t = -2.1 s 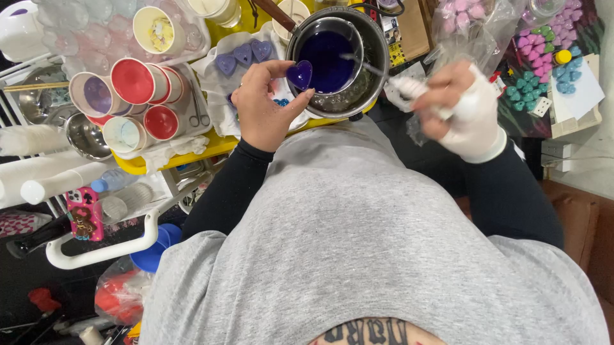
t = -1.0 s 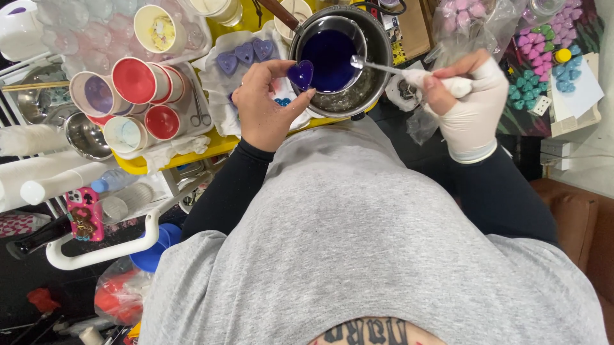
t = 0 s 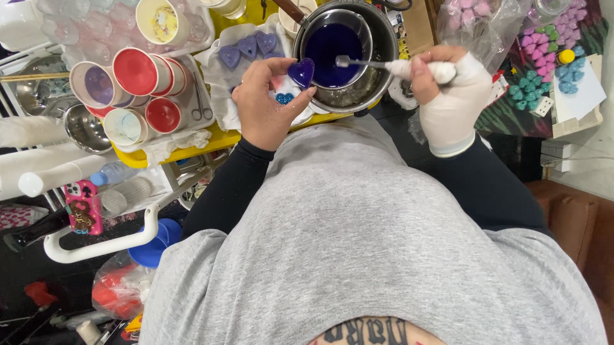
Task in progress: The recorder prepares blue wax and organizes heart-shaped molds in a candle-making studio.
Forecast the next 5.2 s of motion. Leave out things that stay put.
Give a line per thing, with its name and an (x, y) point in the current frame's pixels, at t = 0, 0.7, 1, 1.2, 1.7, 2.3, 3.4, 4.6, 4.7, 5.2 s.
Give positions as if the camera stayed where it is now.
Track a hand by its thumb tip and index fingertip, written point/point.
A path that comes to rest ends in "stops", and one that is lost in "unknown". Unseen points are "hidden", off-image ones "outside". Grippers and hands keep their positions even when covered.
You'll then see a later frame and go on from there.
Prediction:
metal spoon with white-wrapped handle: (394, 67) (367, 50) (364, 49) (386, 37) (374, 42) (386, 42) (402, 44) (389, 55) (385, 60) (375, 76)
right hand: (417, 62)/(420, 66) (388, 37)/(385, 34) (384, 37)/(382, 35) (412, 23)/(412, 21) (401, 28)/(399, 26) (424, 27)/(418, 29) (440, 35)/(441, 38) (429, 40)/(426, 40) (424, 47)/(421, 46) (402, 80)/(405, 83)

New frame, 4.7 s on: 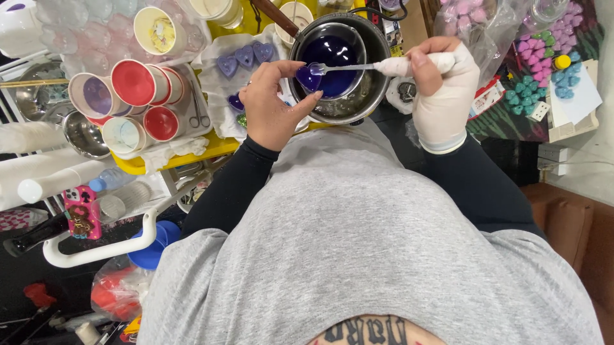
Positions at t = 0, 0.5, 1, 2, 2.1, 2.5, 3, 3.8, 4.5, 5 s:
metal spoon with white-wrapped handle: (382, 66) (372, 82) (373, 57) (387, 72) (384, 76) (372, 91) (379, 56) (386, 58) (370, 90) (378, 54)
right hand: (419, 54)/(417, 52) (398, 86)/(402, 88) (392, 51)/(393, 48) (423, 62)/(424, 59) (417, 70)/(418, 68) (396, 97)/(405, 98) (398, 50)/(401, 49) (428, 45)/(427, 44) (394, 95)/(403, 96) (399, 47)/(401, 45)

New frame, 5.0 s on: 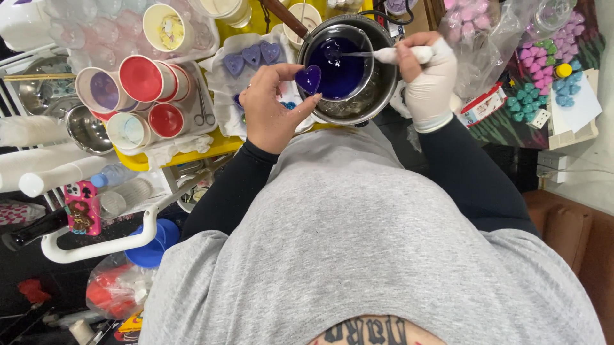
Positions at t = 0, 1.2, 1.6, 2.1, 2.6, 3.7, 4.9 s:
metal spoon with white-wrapped handle: (380, 55) (379, 81) (374, 85) (376, 57) (379, 55) (395, 58) (389, 63)
right hand: (402, 48)/(403, 46) (409, 78)/(414, 75) (401, 87)/(407, 87) (396, 48)/(397, 46) (413, 43)/(411, 40) (430, 54)/(432, 53) (428, 51)/(429, 47)

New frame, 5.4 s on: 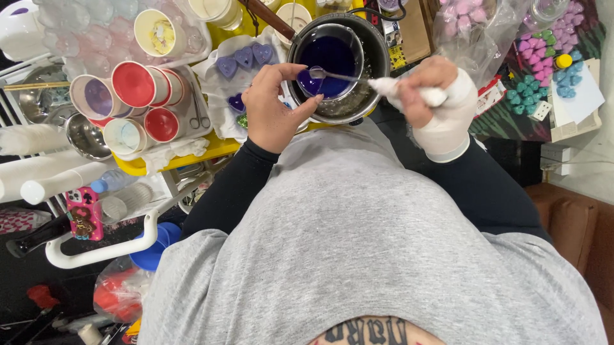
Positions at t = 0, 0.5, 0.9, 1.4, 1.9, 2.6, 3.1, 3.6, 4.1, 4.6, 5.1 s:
metal spoon with white-wrapped handle: (377, 84) (370, 57) (375, 50) (386, 66) (371, 91) (371, 53) (388, 46) (381, 75) (398, 57) (374, 53) (389, 48)
right hand: (405, 88)/(410, 87) (391, 45)/(391, 42) (409, 36)/(407, 32) (423, 51)/(422, 48) (392, 95)/(402, 96) (393, 41)/(393, 38) (427, 36)/(426, 34) (410, 71)/(413, 69) (440, 52)/(444, 44) (396, 43)/(398, 41) (428, 38)/(424, 36)

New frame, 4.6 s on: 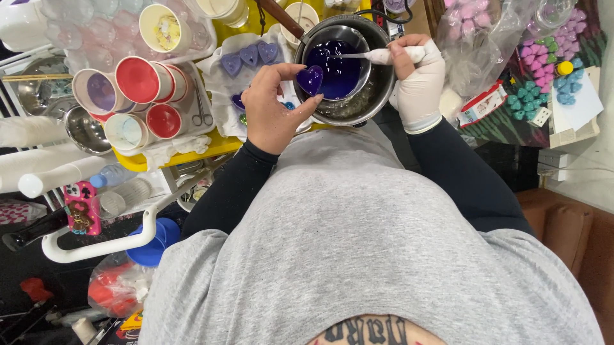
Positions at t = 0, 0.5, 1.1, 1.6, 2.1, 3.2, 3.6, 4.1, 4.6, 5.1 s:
metal spoon with white-wrapped handle: (374, 56) (390, 51) (375, 91) (401, 50) (377, 52) (377, 92) (399, 58) (376, 55) (387, 63) (374, 95)
right hand: (397, 46)/(398, 44) (428, 42)/(424, 40) (399, 98)/(406, 100) (434, 45)/(436, 41) (406, 40)/(406, 38) (401, 98)/(408, 101) (430, 52)/(432, 51) (408, 42)/(406, 39) (426, 52)/(427, 49) (396, 103)/(403, 104)

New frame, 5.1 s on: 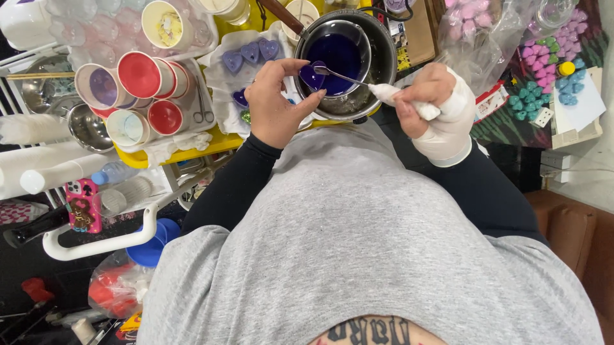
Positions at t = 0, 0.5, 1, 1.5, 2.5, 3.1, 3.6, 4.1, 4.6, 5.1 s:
metal spoon with white-wrapped handle: (377, 90) (387, 49) (380, 50) (387, 65) (378, 49) (385, 47) (385, 76) (397, 63) (381, 50) (391, 45)
right hand: (399, 99)/(406, 99) (412, 43)/(412, 40) (414, 39)/(412, 35) (426, 55)/(426, 51) (400, 44)/(400, 39) (423, 36)/(421, 34) (418, 73)/(421, 74) (440, 62)/(443, 57) (403, 40)/(404, 37) (430, 36)/(427, 34)

